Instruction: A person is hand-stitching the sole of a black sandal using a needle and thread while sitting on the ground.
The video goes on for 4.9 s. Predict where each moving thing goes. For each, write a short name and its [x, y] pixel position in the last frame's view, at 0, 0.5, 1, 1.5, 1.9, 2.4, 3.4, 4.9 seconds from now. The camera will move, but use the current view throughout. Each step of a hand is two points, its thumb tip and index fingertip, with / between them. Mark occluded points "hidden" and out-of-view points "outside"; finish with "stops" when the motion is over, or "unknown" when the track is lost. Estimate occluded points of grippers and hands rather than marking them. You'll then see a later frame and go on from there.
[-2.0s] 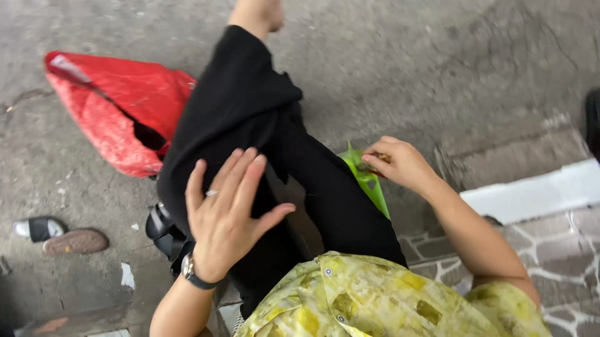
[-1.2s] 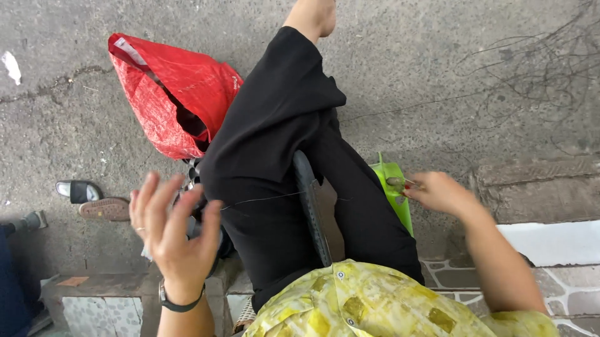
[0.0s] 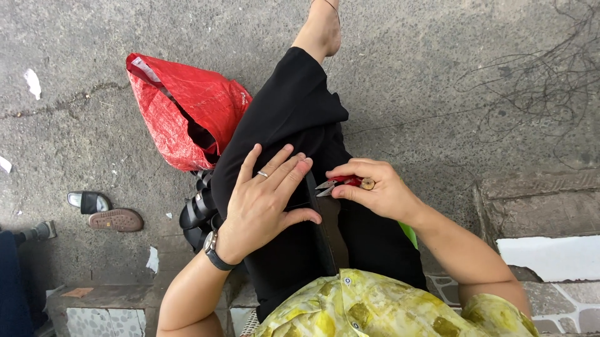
red thread snips: [339, 183] [337, 186] [337, 183] [334, 187] [338, 186] [353, 177] [336, 191] [357, 170]
wooden-handled stitching awl: [367, 183] [363, 190] [362, 183] [358, 190] [362, 191] [379, 182] [364, 196] [386, 176]
left hand: [324, 218]/[307, 163] [323, 217]/[306, 161] [326, 219]/[308, 164] [326, 219]/[308, 163] [328, 223]/[311, 165] [326, 194]/[310, 169] [320, 229]/[310, 172] [326, 218]/[307, 169]
right hand: [333, 194]/[328, 176] [326, 193]/[331, 163] [326, 192]/[328, 159] [324, 190]/[329, 175] [327, 193]/[329, 178] [342, 185]/[342, 170] [327, 200]/[329, 185] [352, 177]/[352, 165]

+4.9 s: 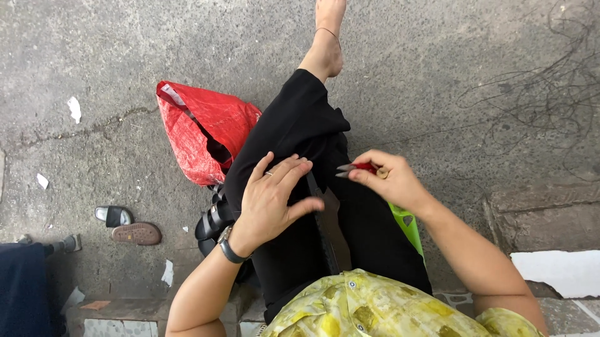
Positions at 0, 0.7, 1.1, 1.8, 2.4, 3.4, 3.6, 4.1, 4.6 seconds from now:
red thread snips: [356, 168] [373, 202] [355, 225] [352, 220] [349, 192] [319, 203] [312, 202] [313, 202] [424, 190]
wooden-handled stitching awl: [382, 173] [392, 211] [379, 227] [378, 221] [370, 196] [327, 215] [317, 212] [317, 214] hidden
thin dark thread: hidden [275, 200] hidden hidden hidden [295, 222] [280, 232] [272, 221] [225, 213]
left hand: [326, 208]/[309, 165] [239, 168]/[219, 155] [324, 181]/[319, 174] [331, 176]/[316, 182] [345, 188]/[337, 185] [287, 215]/[279, 210] [276, 231]/[274, 227] [277, 223]/[273, 223] [214, 216]/[201, 209]
right hand: [352, 175]/[352, 165] [359, 217]/[355, 192] [349, 238]/[342, 219] [345, 232]/[340, 211] [336, 201]/[338, 183] [323, 207]/[319, 192] [324, 201]/[322, 198] [325, 199]/[329, 205] [432, 198]/[425, 184]

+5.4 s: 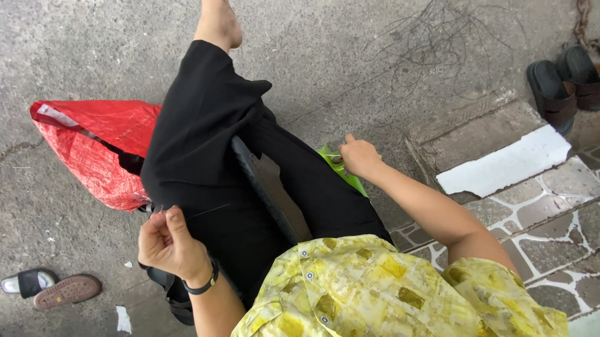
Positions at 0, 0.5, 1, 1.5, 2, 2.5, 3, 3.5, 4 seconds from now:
black sandal with ridged sole: [274, 190] [260, 203] [272, 192] [253, 196] [278, 188] [292, 174] [262, 183] [251, 184] [266, 194]
wooden-handled stitching awl: hidden [263, 164] [324, 158] [326, 274] [344, 213] [347, 202] [300, 214] [282, 205] [291, 212]
thin dark thread: [206, 211] [193, 229] [194, 248] [194, 263] [200, 269] [186, 279] [166, 294] [133, 318] [226, 249]
left hand: [170, 211]/[168, 217] [143, 237]/[172, 222] [199, 261]/[215, 242] [251, 219]/[265, 196] [283, 238]/[252, 187] [166, 278]/[98, 259] [82, 295]/[48, 291] [172, 322]/[160, 317] [240, 266]/[238, 256]
right hand: [352, 160]/[346, 156] [237, 173]/[233, 153] [294, 154]/[292, 107] [301, 269]/[289, 257] [314, 226]/[312, 168] [320, 210]/[323, 155] [278, 224]/[276, 176] [259, 220]/[250, 176] [268, 226]/[265, 186]

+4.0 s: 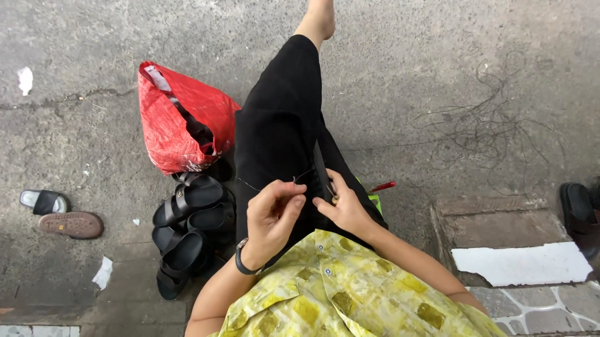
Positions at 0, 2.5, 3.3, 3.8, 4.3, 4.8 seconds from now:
wooden-handled stitching awl: [334, 197] hidden [354, 209] [351, 206] [356, 206] [337, 208]
thin dark thread: [298, 176] [244, 210] [247, 172] [265, 210] [262, 210] [260, 211]
left hand: [302, 195]/[305, 185] [329, 225]/[328, 220] [283, 198]/[279, 188] [334, 215]/[320, 191] stops
right hand: [312, 199]/[320, 168] [351, 205]/[346, 187] [358, 214]/[340, 199] [356, 208]/[339, 195] [355, 214]/[336, 202] [339, 212]/[333, 200]

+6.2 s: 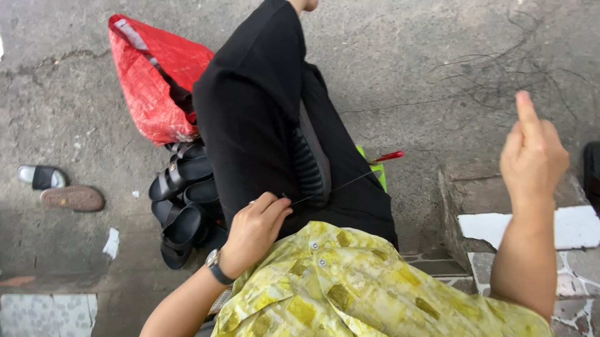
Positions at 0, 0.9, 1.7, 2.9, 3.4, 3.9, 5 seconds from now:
wooden-handled stitching awl: hidden [505, 149] [378, 186] [339, 191] [342, 191] [317, 194] [343, 202]
thin dark thread: [337, 188] [279, 201] [252, 193] [237, 201] [238, 198] [229, 202] [249, 209]
left hand: [289, 210]/[290, 202] [63, 192]/[67, 184] [327, 199]/[322, 188] [314, 200]/[295, 162] [314, 201]/[298, 162] [310, 203]/[296, 165] [326, 203]/[326, 202]
right hand: [523, 126]/[523, 96] [491, 148]/[505, 134] [361, 190]/[362, 166] [339, 197]/[314, 188] [344, 197]/[316, 187] [321, 200]/[317, 188] [354, 201]/[339, 195]

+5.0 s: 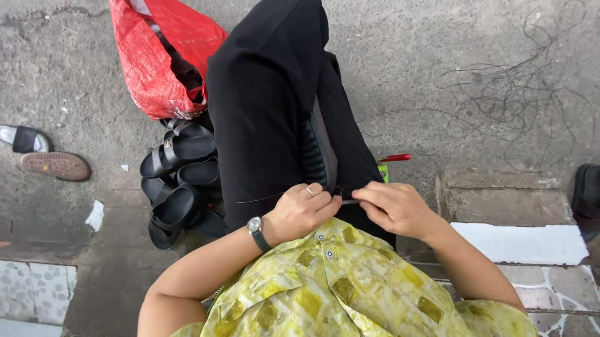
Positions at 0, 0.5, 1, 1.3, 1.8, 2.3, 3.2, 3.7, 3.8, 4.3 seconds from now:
wooden-handled stitching awl: [354, 201] [351, 195] [366, 197] [375, 198] [394, 202] [378, 190] [356, 182] [328, 186] [328, 185] [332, 182]
thin dark thread: [258, 198] [259, 196] [346, 190] [347, 192] [363, 192] [348, 186] [255, 177] [243, 177] [239, 178] [236, 197]
left hand: [339, 201]/[338, 199] [338, 205]/[334, 205] [323, 201]/[305, 196] [331, 195]/[333, 203] [307, 175]/[326, 184] [329, 195]/[301, 184] [333, 193]/[320, 160] [327, 194]/[315, 159] [326, 196]/[310, 168] [320, 202]/[313, 186]
right hand: [365, 201]/[351, 194] [363, 194]/[357, 190] [465, 165]/[457, 153] [361, 204]/[358, 184] [385, 199]/[378, 196] [373, 183]/[360, 181] [359, 187]/[335, 177] [332, 188]/[327, 177] [332, 190]/[329, 177] [341, 189]/[331, 175]

